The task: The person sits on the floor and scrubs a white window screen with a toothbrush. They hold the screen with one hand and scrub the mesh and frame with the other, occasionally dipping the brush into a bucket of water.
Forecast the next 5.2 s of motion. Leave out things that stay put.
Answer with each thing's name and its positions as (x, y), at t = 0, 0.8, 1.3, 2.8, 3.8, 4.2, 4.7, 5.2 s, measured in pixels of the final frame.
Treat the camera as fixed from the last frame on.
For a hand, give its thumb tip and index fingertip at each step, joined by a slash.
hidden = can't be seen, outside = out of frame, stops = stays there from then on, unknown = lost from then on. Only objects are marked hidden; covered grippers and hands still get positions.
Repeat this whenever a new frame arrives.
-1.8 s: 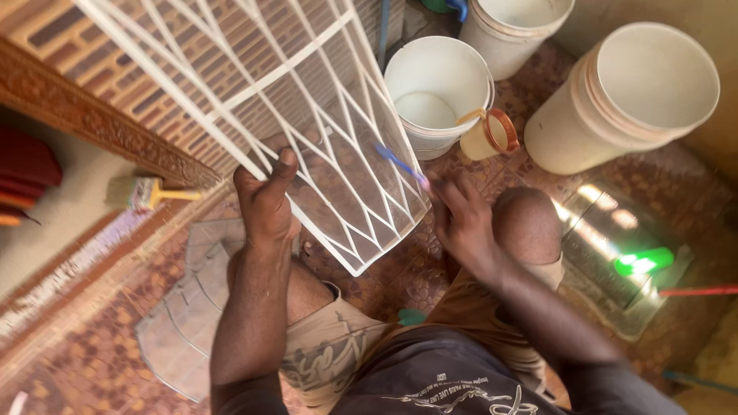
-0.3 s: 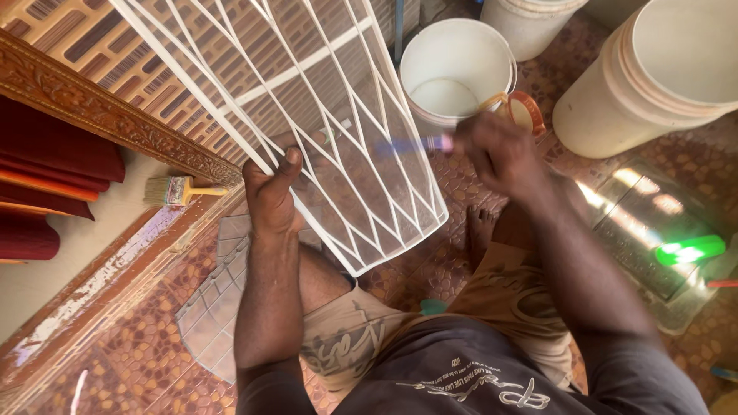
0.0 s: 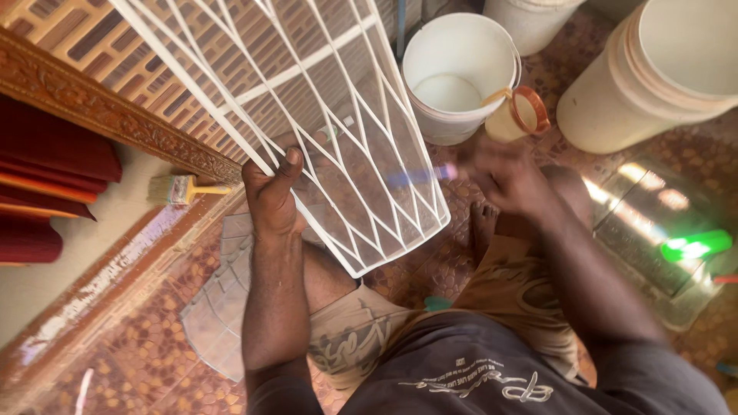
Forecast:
white-framed mesh screen: (309, 86) (312, 90) (315, 91) (287, 92) (280, 95) stops
blue and pink toothbrush: (450, 171) (459, 174) (470, 189) (493, 138) (484, 158) (479, 151) (495, 164) (491, 155)
left hand: (296, 153)/(297, 141) (300, 155)/(301, 141) (301, 162)/(303, 147) (283, 155)/(281, 145) (279, 156)/(276, 144) stops
right hand: (466, 166)/(451, 164) (476, 162)/(465, 170) (491, 176)/(477, 181) (501, 109)/(486, 148) (470, 131)/(461, 143) (461, 133)/(469, 103) (463, 142)/(470, 115) (447, 145)/(457, 113)

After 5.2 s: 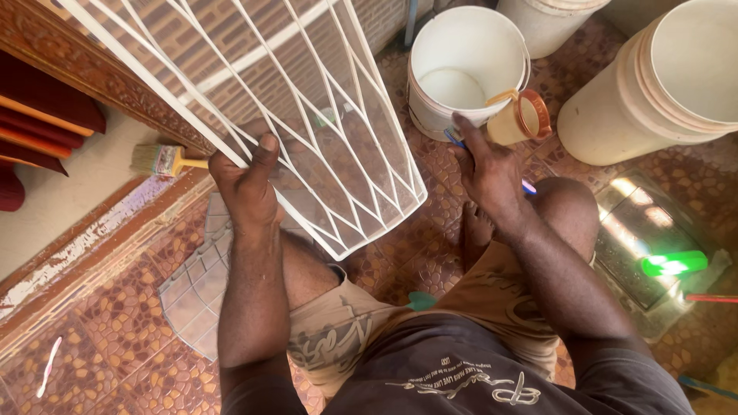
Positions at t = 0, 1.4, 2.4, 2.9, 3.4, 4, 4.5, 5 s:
white-framed mesh screen: (277, 75) (265, 85) (305, 89) (289, 102) (282, 108) (293, 102) (284, 106) (285, 106)
blue and pink toothbrush: (490, 161) (469, 178) (423, 111) (407, 136) (411, 134) (313, 150) (332, 175) (335, 172)
left hand: (271, 142)/(270, 131) (263, 153)/(260, 140) (265, 156)/(272, 178) (249, 142)/(218, 125) (218, 138)/(225, 125) (240, 128)/(240, 126) stops
right hand: (446, 147)/(460, 115) (457, 153)/(454, 138) (400, 109)/(397, 112) (383, 132)/(380, 141) (400, 128)/(397, 87) (303, 151)/(293, 144) (327, 177)/(320, 171) (330, 169)/(316, 164)

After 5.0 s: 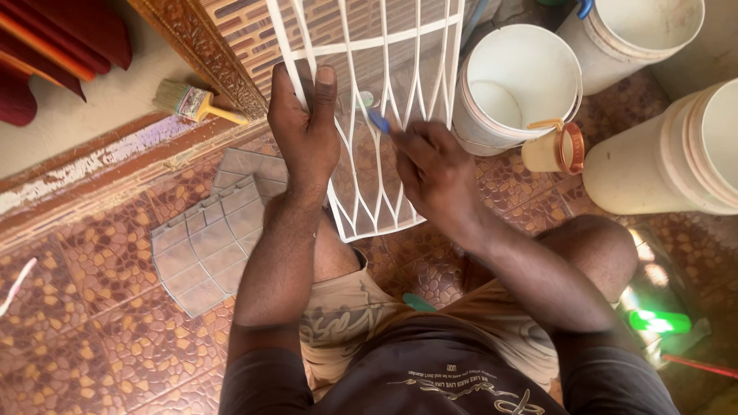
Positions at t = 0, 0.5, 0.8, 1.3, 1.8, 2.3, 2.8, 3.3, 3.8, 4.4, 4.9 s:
white-framed mesh screen: (378, 63) (374, 64) (372, 57) (373, 71) (378, 73) (376, 75) (377, 73) (377, 76) (376, 76) (371, 73) (366, 72)
blue and pink toothbrush: (406, 145) (411, 155) (418, 119) (482, 111) (532, 58) (508, 55) (515, 50) (558, 73) (501, 78) (495, 75) (487, 118)
left hand: (326, 74)/(321, 72) (331, 77)/(322, 82) (327, 74)/(320, 78) (329, 84)/(316, 88) (325, 83)/(319, 84) (321, 82)/(314, 91) (318, 83)/(312, 85) (318, 82)/(315, 87) (320, 82)/(318, 80) (317, 84)/(313, 84) (315, 80)/(310, 83)
right hand: (401, 141)/(390, 132) (400, 155)/(395, 149) (408, 132)/(399, 128) (458, 111)/(449, 109) (488, 62)/(478, 69) (484, 55)/(462, 60) (474, 47)/(470, 48) (561, 67)/(543, 75) (502, 69)/(493, 72) (491, 68)/(487, 80) (486, 106)/(466, 118)

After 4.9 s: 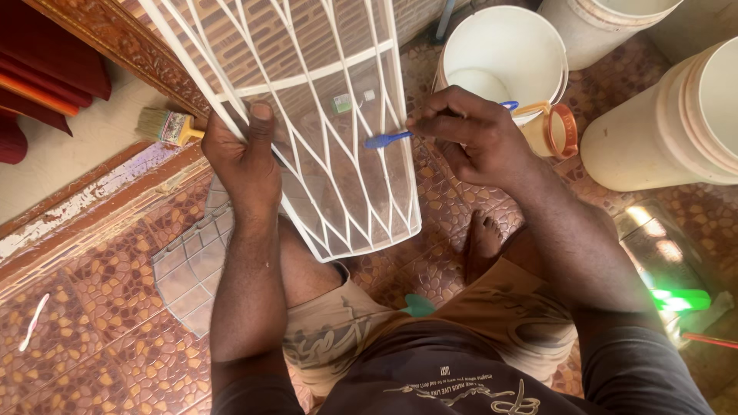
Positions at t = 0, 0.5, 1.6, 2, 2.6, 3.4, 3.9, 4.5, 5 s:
blue and pink toothbrush: (441, 124) (440, 82) (440, 107) (441, 118) (453, 107) (446, 117) (443, 121) (447, 116) (420, 88)
left hand: (260, 107)/(261, 108) (268, 105)/(266, 101) (275, 105)/(270, 111) (274, 106)/(268, 106) (262, 105)/(260, 112) stops
right hand: (438, 112)/(419, 127) (441, 84)/(428, 88) (438, 103)/(427, 107) (431, 113)/(421, 116) (437, 111)/(427, 114) (438, 124)/(420, 125) (439, 125)/(423, 122) (432, 115)/(423, 123) (427, 91)/(409, 90)

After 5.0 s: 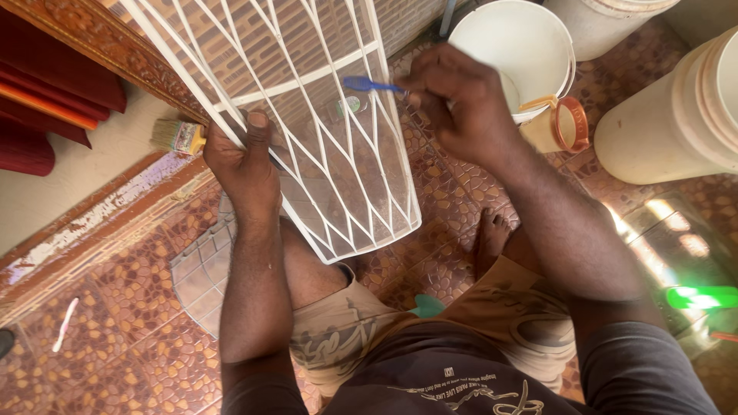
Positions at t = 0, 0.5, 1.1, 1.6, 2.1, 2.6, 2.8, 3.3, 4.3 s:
blue and pink toothbrush: (415, 91) (431, 81) (420, 83) (420, 84) (404, 95) (417, 113) (440, 70) (424, 130) (418, 146)
left hand: (258, 117)/(252, 106) (259, 115)/(255, 107) (262, 114)/(260, 115) (266, 116)/(263, 116) (276, 119)/(269, 108) (269, 119)/(263, 110) (251, 120)/(244, 112) (246, 120)/(241, 111) (252, 118)/(249, 123)
right hand: (423, 93)/(403, 93) (429, 82)/(423, 82) (426, 87)/(417, 93) (429, 89)/(420, 93) (387, 97)/(385, 113) (422, 105)/(416, 117) (450, 77)/(438, 81) (430, 131)/(419, 128) (421, 138)/(417, 143)

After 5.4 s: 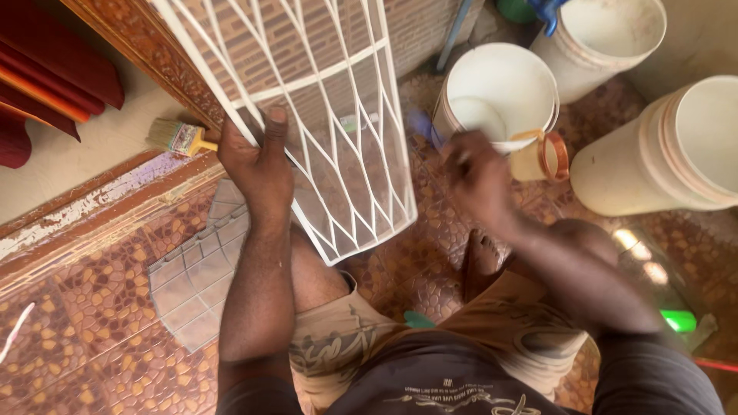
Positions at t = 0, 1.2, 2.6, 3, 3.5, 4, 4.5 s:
blue and pink toothbrush: (445, 150) (486, 140) (483, 180) (482, 174) (480, 177) (477, 181) (470, 157)
left hand: (276, 114)/(269, 112) (268, 118)/(266, 120) (262, 120)/(261, 114) (266, 122)/(262, 117) stops
right hand: (458, 155)/(446, 152) (471, 129)/(471, 137) (457, 153)/(443, 163) (460, 139)/(455, 154) (453, 146)/(453, 156) (445, 172)/(448, 166) (448, 163)/(451, 135)

